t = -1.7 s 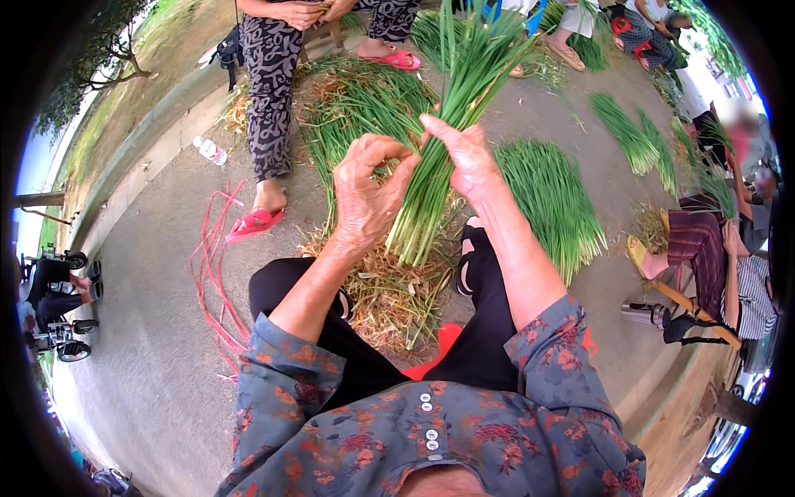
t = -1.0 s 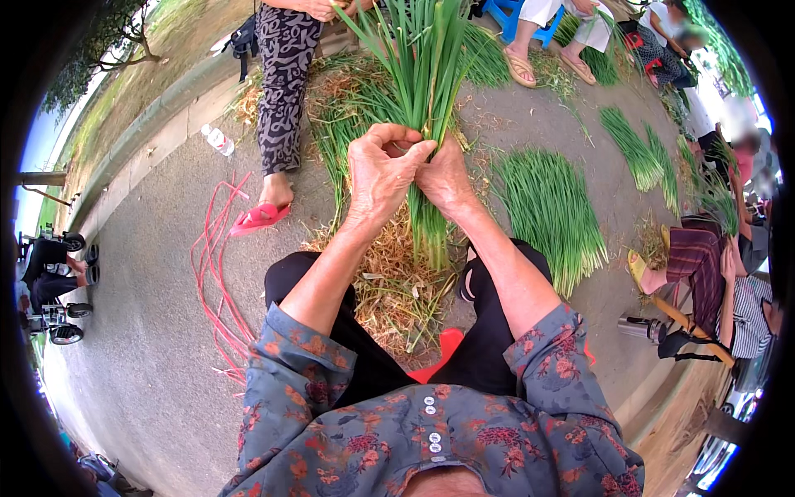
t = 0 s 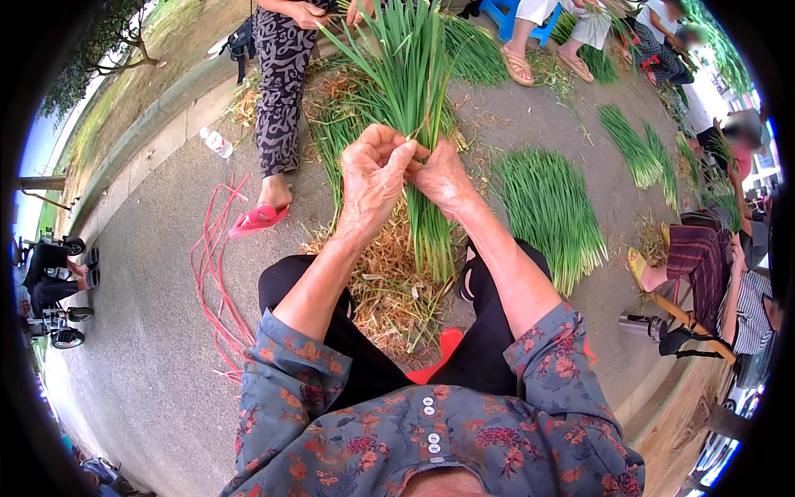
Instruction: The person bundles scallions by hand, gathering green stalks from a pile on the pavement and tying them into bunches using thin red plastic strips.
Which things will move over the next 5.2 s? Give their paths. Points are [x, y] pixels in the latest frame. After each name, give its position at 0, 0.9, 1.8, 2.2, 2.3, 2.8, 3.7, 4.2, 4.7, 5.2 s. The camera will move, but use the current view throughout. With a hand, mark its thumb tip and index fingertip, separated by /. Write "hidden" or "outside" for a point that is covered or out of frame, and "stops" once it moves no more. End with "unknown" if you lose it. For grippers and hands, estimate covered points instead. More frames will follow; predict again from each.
bunch of green scallions: [422, 139] [431, 148] [478, 148] [463, 152] [456, 152] [446, 156] [484, 145] [471, 146] [481, 144] [501, 154]
thin withered brown leaf: [429, 102] [412, 104] hidden hidden hidden hidden hidden hidden hidden hidden
left hand: [413, 141]/[407, 145] [383, 128]/[380, 130] [427, 168]/[415, 135] [419, 172]/[415, 168] [409, 165]/[407, 163] [394, 139]/[396, 139] [402, 157]/[403, 158] [449, 184]/[442, 179] [407, 161]/[407, 164] [393, 166]/[399, 174]
right hand: [389, 160]/[400, 137] [403, 163]/[411, 137] [455, 139]/[456, 130] [429, 165]/[435, 144] [424, 171]/[432, 146] [429, 139]/[427, 139] [474, 114]/[473, 118] [456, 112]/[459, 118] [479, 108]/[478, 115] [518, 105]/[514, 112]

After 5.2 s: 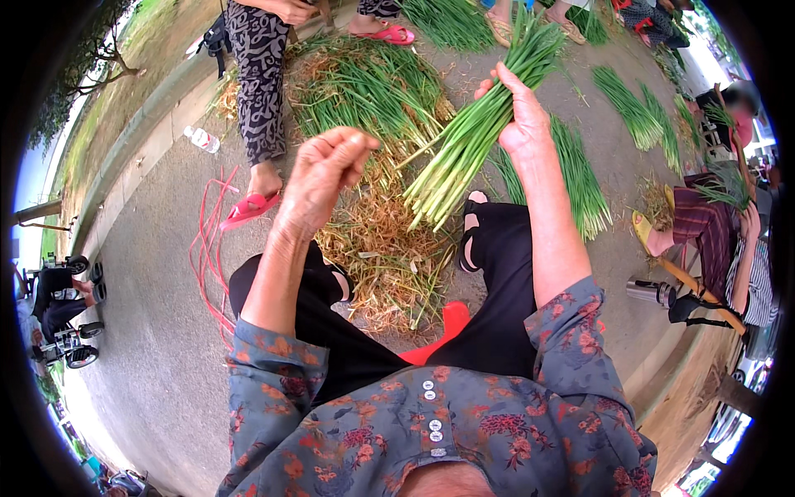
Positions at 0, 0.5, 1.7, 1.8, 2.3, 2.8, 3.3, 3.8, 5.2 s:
bunch of green scallions: [487, 117] [496, 118] [532, 116] [531, 117] [520, 112] [453, 112] [444, 109] [446, 124] [443, 121]
left hand: [366, 138]/[375, 146] [417, 184]/[406, 189] [412, 244]/[406, 242] [413, 246]/[418, 241] [379, 206]/[393, 188] [448, 180]/[421, 137] [416, 153]/[426, 147] [425, 157]/[446, 169] [442, 197]/[449, 178]
right hand: [499, 64]/[497, 72] [519, 64]/[512, 70] [564, 65]/[541, 58] [560, 66]/[537, 58] [537, 63]/[519, 60] [475, 57]/[450, 69] [475, 56]/[439, 66] [461, 67]/[440, 78] [466, 64]/[430, 81]

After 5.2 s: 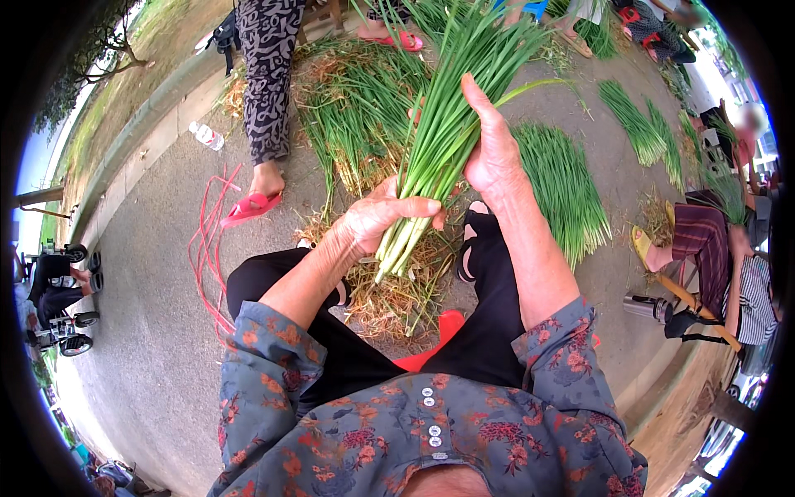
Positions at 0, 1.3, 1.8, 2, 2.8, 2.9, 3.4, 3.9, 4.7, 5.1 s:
bunch of green scallions: [448, 132] [453, 136] [449, 134] [449, 133] [464, 129] [461, 130] [440, 134] [449, 132] [518, 128] [515, 125]
yellowed scallion leaf: [519, 91] [467, 64] [479, 58] [478, 55] [492, 55] [489, 54] [447, 45] [344, 79] [416, 152] hidden
left hand: [444, 207]/[451, 188] [422, 178]/[402, 144] [417, 176]/[411, 167] [420, 173]/[412, 169] [358, 162]/[340, 152] [355, 156]/[337, 146] [419, 161]/[410, 158] [400, 153]/[398, 157] [365, 189]/[359, 198] [412, 186]/[406, 176]
right hand: [474, 76]/[437, 90] [457, 87]/[453, 87] [461, 82]/[453, 82] [462, 82]/[452, 81] [489, 73]/[466, 77] [483, 73]/[464, 82] [445, 85]/[429, 92] [462, 78]/[447, 85] [554, 77]/[538, 75] [554, 75]/[528, 63]

